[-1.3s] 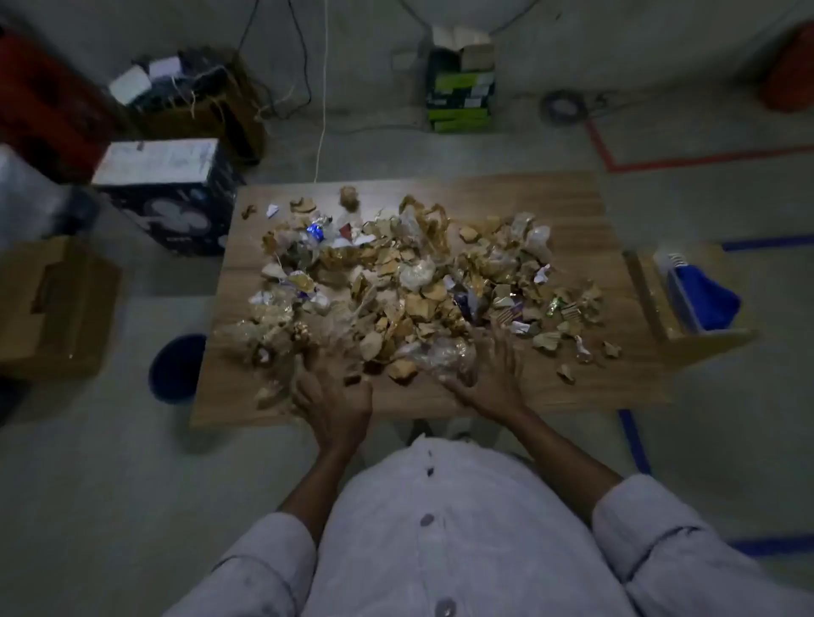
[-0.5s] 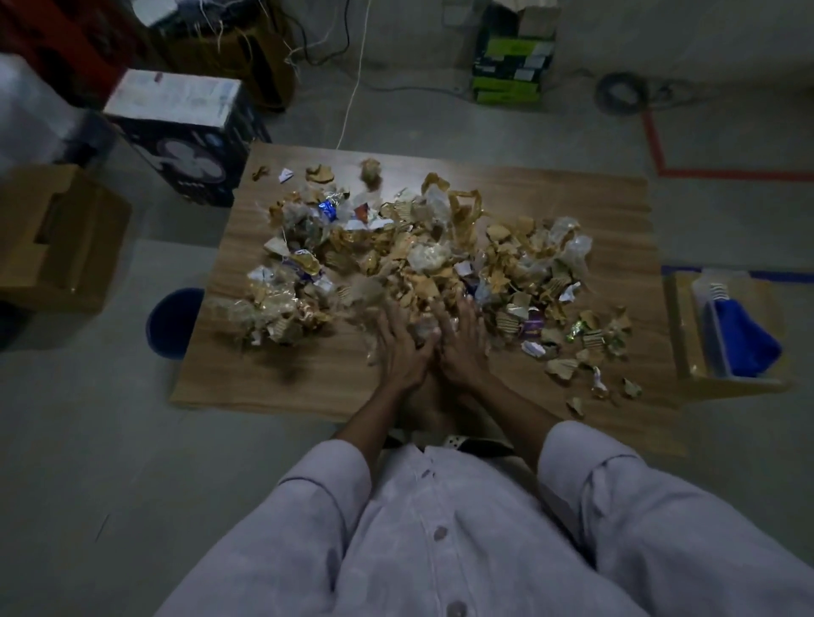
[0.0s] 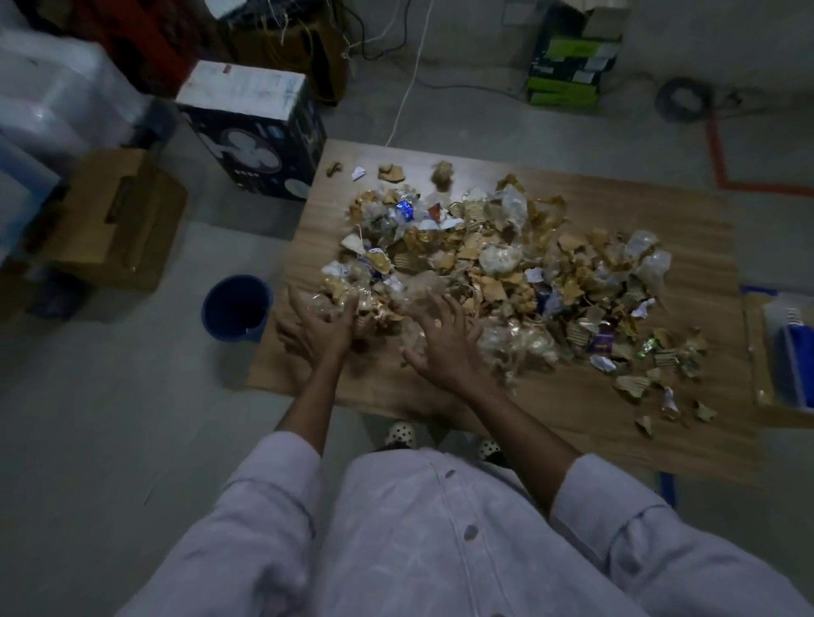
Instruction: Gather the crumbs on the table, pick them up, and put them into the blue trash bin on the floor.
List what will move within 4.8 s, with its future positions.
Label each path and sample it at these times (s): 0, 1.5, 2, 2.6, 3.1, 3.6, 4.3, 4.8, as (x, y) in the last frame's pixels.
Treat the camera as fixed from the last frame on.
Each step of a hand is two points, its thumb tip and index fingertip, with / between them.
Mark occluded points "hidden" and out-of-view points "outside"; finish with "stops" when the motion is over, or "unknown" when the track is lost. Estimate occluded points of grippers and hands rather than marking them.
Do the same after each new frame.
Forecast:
pile of cardboard, paper and plastic scraps: (490, 274) (496, 272) (499, 271) (516, 263) (501, 264) (514, 261) (495, 264) (500, 266)
left hand: (358, 294)/(293, 289) (560, 346)/(570, 304) (585, 350)/(576, 315) (555, 294)/(538, 261) (563, 305)/(525, 270) (572, 284)/(543, 265) (646, 280)/(626, 237) (616, 278)/(610, 242)
right hand: (405, 349)/(408, 312) (612, 330)/(644, 329) (586, 343)/(608, 328) (581, 295)/(580, 293) (606, 321)/(628, 321) (568, 281)/(569, 265) (666, 255)/(690, 257) (623, 239)/(612, 246)

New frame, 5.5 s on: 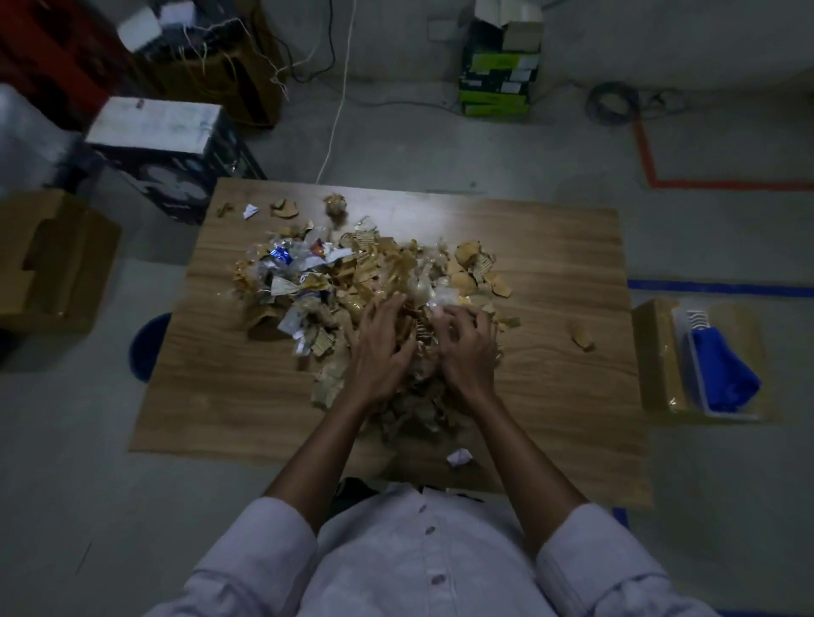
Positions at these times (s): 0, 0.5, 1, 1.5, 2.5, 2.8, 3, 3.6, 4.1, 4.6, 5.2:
pile of cardboard, paper and plastic scraps: (379, 312) (389, 320) (409, 315) (404, 322) (414, 334) (418, 334) (411, 340) (411, 340) (419, 331) (413, 330) (393, 333)
left hand: (415, 335)/(404, 294) (270, 296)/(260, 286) (262, 246)/(251, 249) (261, 260)/(252, 241) (320, 297)/(318, 279) (272, 259)/(278, 249) (256, 234)/(251, 229) (267, 212)/(249, 195) (302, 282)/(297, 279) (321, 254)/(331, 265) (542, 315)/(528, 292)
right hand: (441, 311)/(439, 311) (296, 305)/(301, 289) (259, 286)/(279, 249) (274, 296)/(264, 245) (329, 294)/(338, 291) (287, 248)/(300, 238) (262, 223)/(275, 191) (272, 236)/(283, 193) (299, 297)/(298, 281) (332, 285)/(327, 266) (536, 327)/(550, 313)

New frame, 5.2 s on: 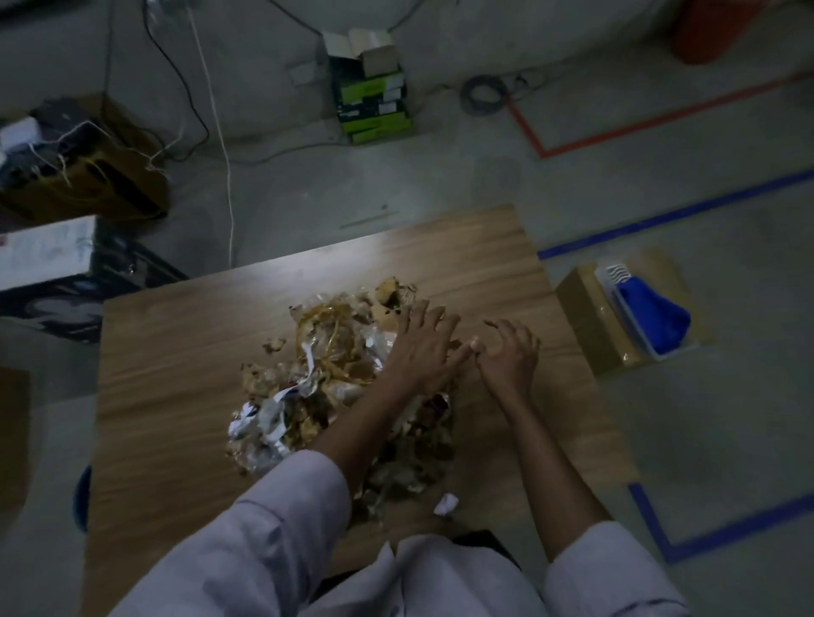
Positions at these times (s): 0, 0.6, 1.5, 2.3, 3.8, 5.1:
pile of cardboard, paper and plastic scraps: (346, 394) (346, 387) (348, 391) (351, 404) (350, 407) (342, 417)
left hand: (471, 342)/(454, 318) (458, 348)/(443, 332) (381, 337)/(372, 316) (367, 362)/(350, 341) (317, 389)/(316, 369) (255, 455)/(251, 436)
right hand: (475, 346)/(483, 328) (452, 349)/(444, 335) (392, 322)/(405, 297) (389, 328)/(378, 318) (380, 330)/(375, 321) (308, 431)/(309, 410)

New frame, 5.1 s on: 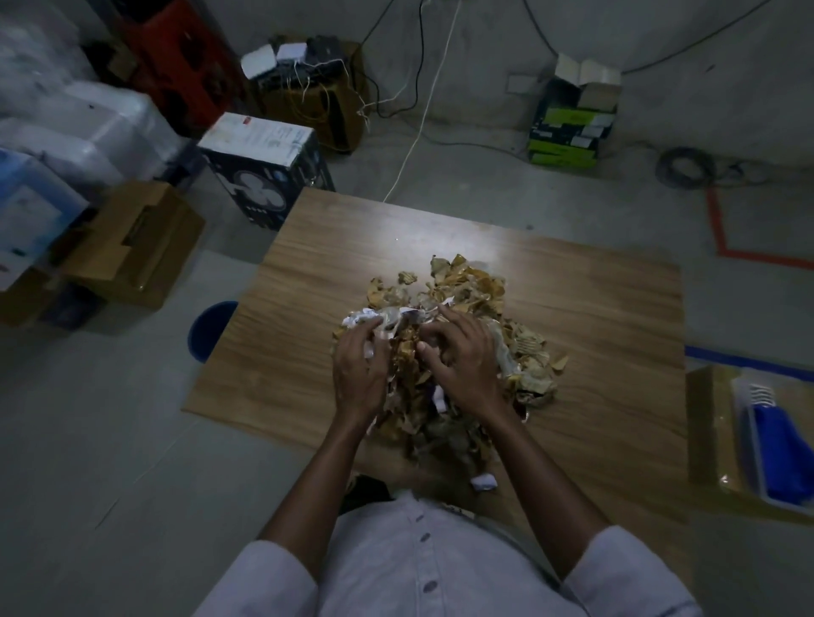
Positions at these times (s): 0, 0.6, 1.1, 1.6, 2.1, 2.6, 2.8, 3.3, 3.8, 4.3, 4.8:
pile of cardboard, paper and plastic scraps: (439, 356) (452, 357) (452, 358) (441, 361) (449, 356) (450, 355) (448, 352) (457, 356) stops
handful of paper scraps and wrappers: hidden hidden hidden hidden (384, 305) (390, 296) (393, 293) (385, 309) (339, 341) (202, 309) (175, 306)
left hand: (379, 334)/(381, 321) (378, 314)/(380, 315) (369, 291)/(386, 299) (370, 298)/(372, 289) (371, 269)/(393, 283) (368, 261)/(377, 276) (357, 241)/(377, 251) (353, 270)/(369, 288) (295, 316)/(316, 313) (133, 287)/(143, 280) (119, 282)/(126, 279)
right hand: (422, 341)/(427, 329) (369, 335)/(400, 300) (354, 317)/(375, 280) (414, 308)/(432, 292) (355, 290)/(367, 276) (378, 274)/(365, 275) (414, 282)/(411, 276) (361, 273)/(363, 278) (302, 315)/(307, 311) (137, 283)/(143, 278) (127, 277)/(130, 274)

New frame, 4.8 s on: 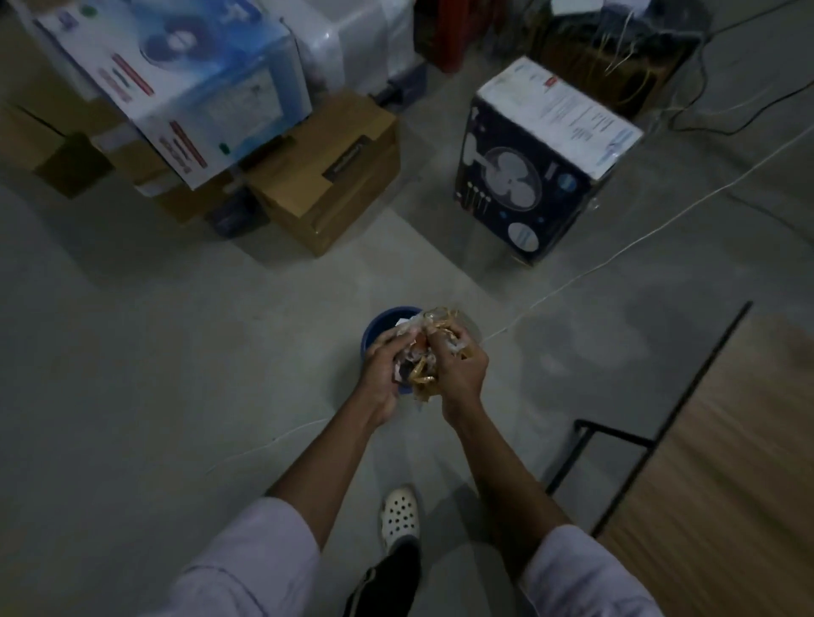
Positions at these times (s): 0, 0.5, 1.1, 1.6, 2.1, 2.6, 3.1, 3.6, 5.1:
handful of paper scraps and wrappers: (425, 354) (404, 357) (403, 364) stops
left hand: (417, 338)/(420, 329) (396, 335)/(403, 341) (413, 333)/(412, 344) (770, 521)/(734, 480) outside outside outside outside outside
right hand: (429, 335)/(431, 328) (416, 333)/(412, 332) (471, 351)/(450, 351) outside/(752, 492) outside outside outside outside outside

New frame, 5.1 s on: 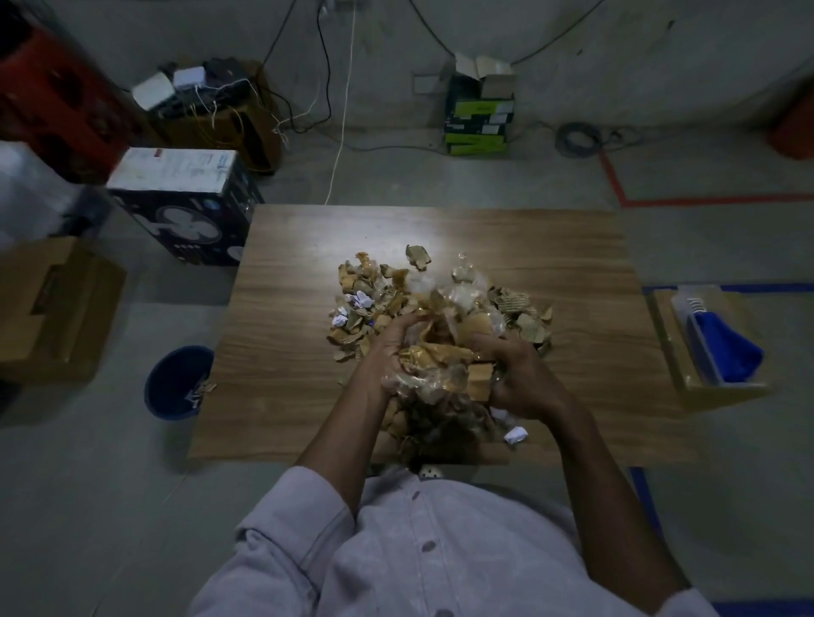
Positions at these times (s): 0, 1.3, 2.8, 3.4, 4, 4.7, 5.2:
handful of cardboard scraps and clear plastic: (443, 363) (446, 355) (496, 340) (475, 330) (432, 335) (397, 345) (354, 339)
left hand: (433, 323)/(441, 331) (420, 313)/(435, 341) (480, 326)/(490, 333) (444, 301)/(480, 317) (438, 309)/(438, 314) (403, 343)/(403, 319) (285, 341)/(319, 343)
right hand: (465, 385)/(455, 345) (468, 360)/(467, 336) (465, 352)/(477, 328) (445, 346)/(451, 332) (414, 352)/(412, 331) (376, 383)/(386, 300) (339, 353)/(352, 312)

